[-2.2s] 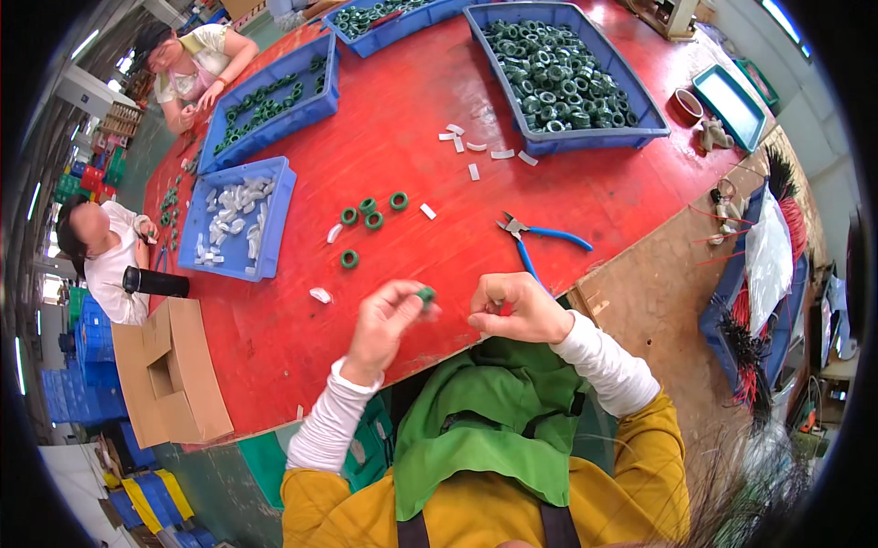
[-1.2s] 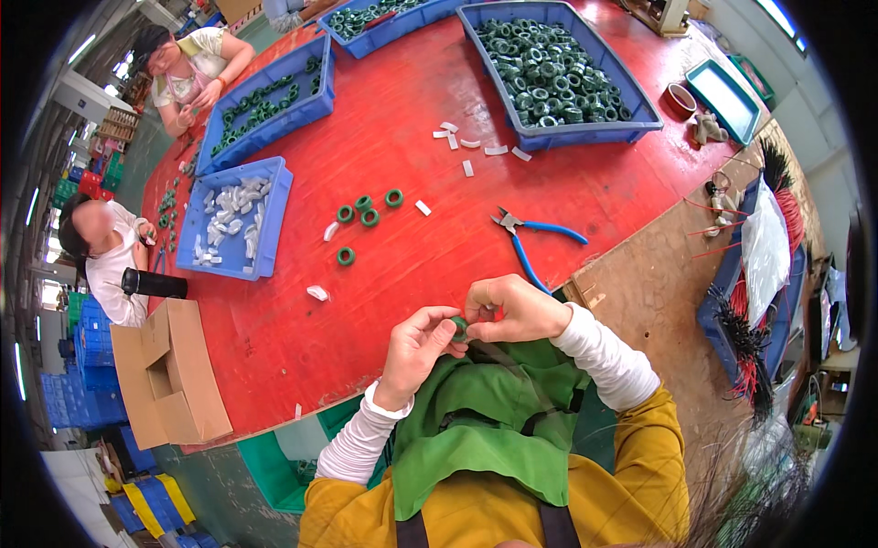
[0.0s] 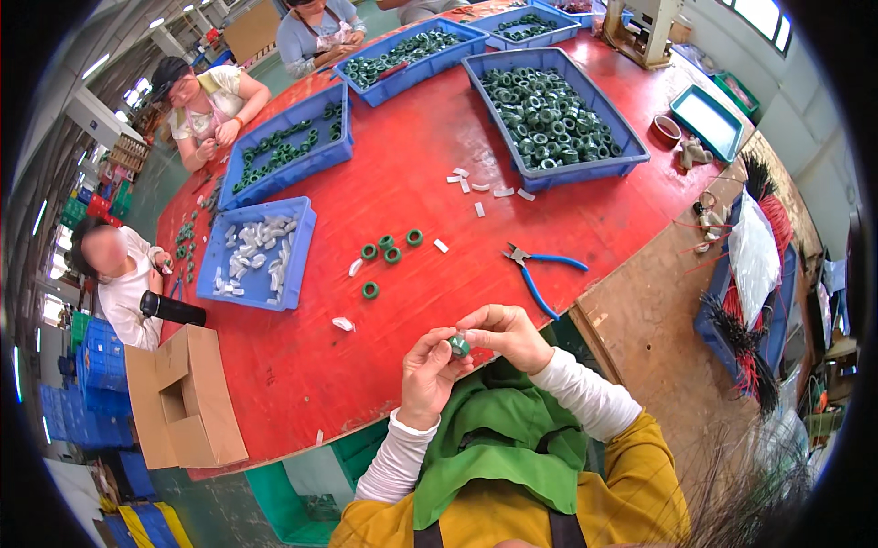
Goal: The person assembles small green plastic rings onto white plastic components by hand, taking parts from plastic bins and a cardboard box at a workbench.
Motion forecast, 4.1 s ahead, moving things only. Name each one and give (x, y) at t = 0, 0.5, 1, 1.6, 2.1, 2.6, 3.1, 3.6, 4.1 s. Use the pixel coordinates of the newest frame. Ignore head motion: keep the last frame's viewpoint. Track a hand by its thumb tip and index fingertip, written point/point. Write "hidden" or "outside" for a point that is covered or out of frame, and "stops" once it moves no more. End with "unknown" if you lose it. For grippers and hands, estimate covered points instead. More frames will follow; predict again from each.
small green ring: (460, 347) (449, 339) (451, 335) (451, 330) (464, 345) (468, 362) (471, 366) (468, 361) (467, 355)
small white plastic strip: (460, 337) (445, 341) (455, 350) (453, 354) (478, 337) (477, 341) (469, 356) (467, 373) (469, 369)
left hand: (442, 344)/(451, 330) (435, 341)/(441, 327) (441, 344)/(446, 330) (437, 335)/(439, 326) (453, 346)/(457, 335) (461, 361)/(466, 352) (455, 364)/(462, 355) (453, 358)/(461, 344) (461, 357)/(469, 342)
right hand: (471, 334)/(464, 328) (470, 352)/(469, 321) (460, 353)/(461, 341) (465, 361)/(468, 356) (478, 332)/(489, 328) (476, 346)/(484, 339) (479, 353)/(463, 343) (479, 362)/(472, 337) (476, 369)/(479, 358)

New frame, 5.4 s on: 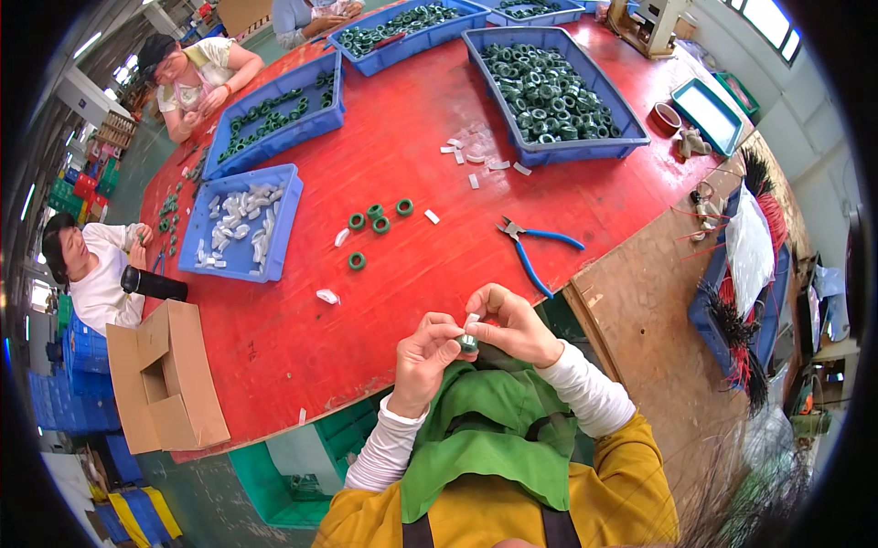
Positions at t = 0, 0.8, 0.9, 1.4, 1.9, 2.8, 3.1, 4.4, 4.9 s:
small green ring: (466, 344) (459, 332) (456, 330) (458, 325) (459, 327) (469, 341) (466, 337) (469, 332) (467, 324)
small white plastic strip: (472, 322) (457, 335) (459, 338) (463, 345) (483, 324) (478, 315) (467, 329) (471, 350) (480, 330)
left hand: (458, 341)/(464, 331) (445, 331)/(452, 320) (448, 332)/(452, 322) (442, 325)/(446, 316) (445, 327)/(450, 318) (457, 338)/(465, 329) (453, 336)/(461, 325) (462, 335)/(470, 323) (454, 325)/(457, 314)
right hand: (472, 327)/(475, 316) (468, 345)/(468, 316) (467, 345)/(468, 327) (470, 355)/(472, 349) (479, 328)/(491, 320) (479, 323)/(481, 317) (478, 331)/(467, 317) (481, 349)/(482, 342) (485, 333)/(492, 328)

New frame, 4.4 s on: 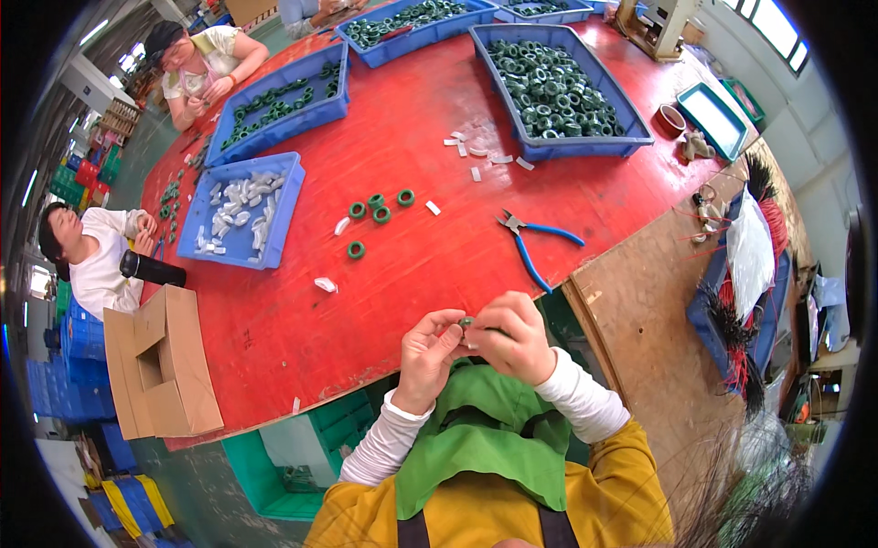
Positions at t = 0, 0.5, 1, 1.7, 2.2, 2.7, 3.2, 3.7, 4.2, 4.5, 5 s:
small green ring: (466, 325) (464, 316) (465, 325) (465, 318) (464, 314) (457, 311) (456, 303) (461, 307) (463, 313) (467, 326) (467, 320)
small white plastic strip: (468, 342) (477, 323) (482, 302) (467, 314) (462, 319) (456, 314) (455, 318) (471, 323) (478, 290) (476, 300) (467, 327)
left hand: (459, 328)/(467, 315) (452, 317)/(455, 306) (457, 323)/(466, 314) (451, 314)/(458, 303) (452, 310)/(461, 300) (447, 311)/(455, 299) (443, 308)/(449, 298) (447, 308)/(452, 299) (454, 313)/(463, 302) (458, 323)/(467, 313) (452, 322)/(459, 311)
right hand: (478, 342)/(479, 335) (482, 326)/(489, 320) (479, 304)/(486, 297) (480, 316)/(469, 310) (478, 313)/(474, 313) (470, 315)/(475, 301) (463, 332)/(469, 320) (470, 330)/(478, 321) (479, 297)/(486, 285) (471, 311)/(477, 304) (477, 323)/(470, 314)

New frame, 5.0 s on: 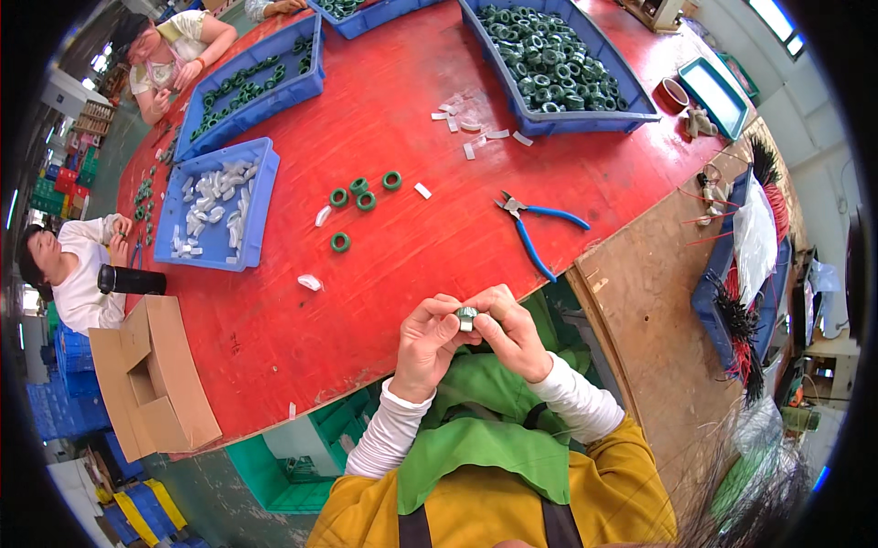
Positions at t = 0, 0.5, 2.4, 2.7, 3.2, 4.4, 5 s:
small white plastic strip: (466, 323) (462, 319) (477, 306) (481, 302) (480, 304) (453, 320) (463, 328)
left hand: (450, 320)/(457, 307) (456, 314)/(466, 299) (458, 321)/(469, 310) (456, 322)/(466, 312) (456, 315)/(469, 307) (447, 310)/(458, 297) (444, 303)/(450, 290)
right hand: (478, 319)/(469, 309) (475, 315)/(480, 312) (485, 307)/(487, 297) (479, 313)/(487, 303) (487, 306)/(497, 307) (476, 312)/(477, 298) (468, 338)/(470, 332)

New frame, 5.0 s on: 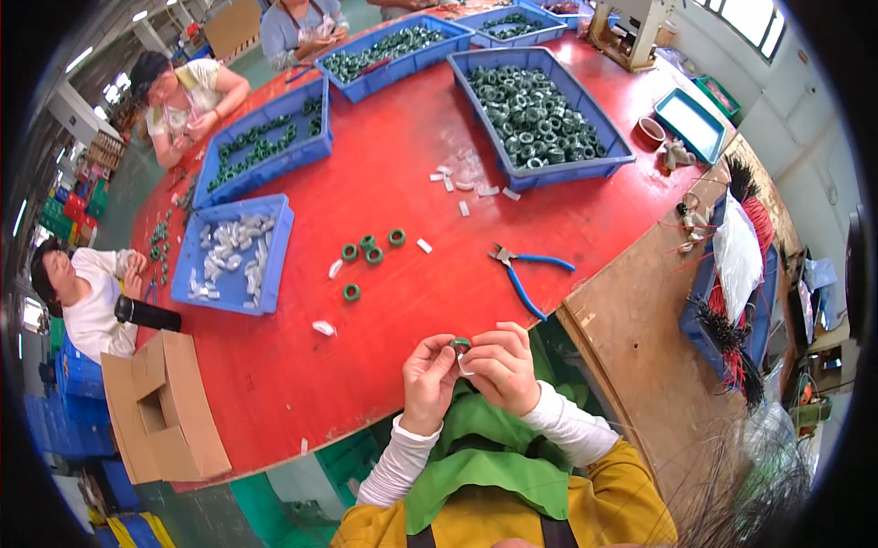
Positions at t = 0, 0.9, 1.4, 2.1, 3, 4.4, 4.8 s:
small green ring: (461, 347) (465, 356) (455, 356) (460, 359) hidden (465, 358) (472, 374)
small white plastic strip: (464, 367) (476, 336) (455, 358) (458, 359) (456, 367) (493, 349) (481, 336)
left hand: (447, 347)/(452, 336) (458, 354)/(468, 350) (444, 356)/(452, 346) (456, 360)/(465, 347) (447, 353)/(449, 346) (461, 361)/(462, 351) (466, 373)/(472, 365)
right hand: (469, 376)/(471, 370) (479, 345)/(484, 336) (471, 353)/(461, 349) (471, 358)/(470, 355) (464, 376)/(463, 362) (487, 357)/(497, 346) (480, 340)/(489, 330)

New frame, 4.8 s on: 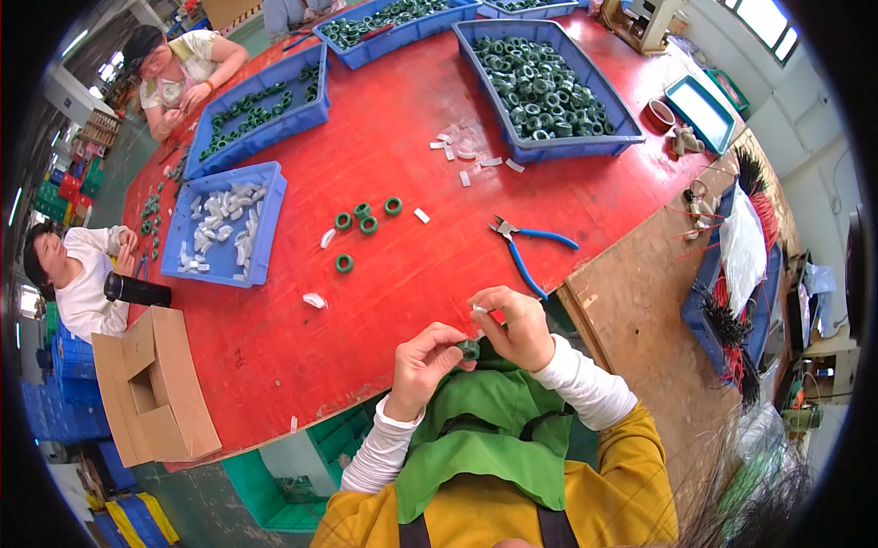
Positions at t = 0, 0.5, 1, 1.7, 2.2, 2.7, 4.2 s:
small green ring: (468, 349) (465, 348) (458, 344) (454, 335) (452, 328) (456, 331) (462, 347)
small white plastic strip: (479, 310) (468, 319) (456, 340) (456, 349) (473, 335) (478, 349) (460, 341)
left hand: (462, 348)/(468, 340) (461, 348)/(469, 332) (450, 343)/(460, 332) (445, 336)/(455, 324) (441, 325)/(448, 313) (446, 330)/(450, 323) (453, 346)/(463, 336)
right hand: (477, 314)/(488, 304) (469, 321)/(478, 311) (467, 331)/(458, 328) (465, 348)/(466, 341) (475, 335)/(481, 328) (482, 342)/(483, 340) (468, 328)/(464, 319)

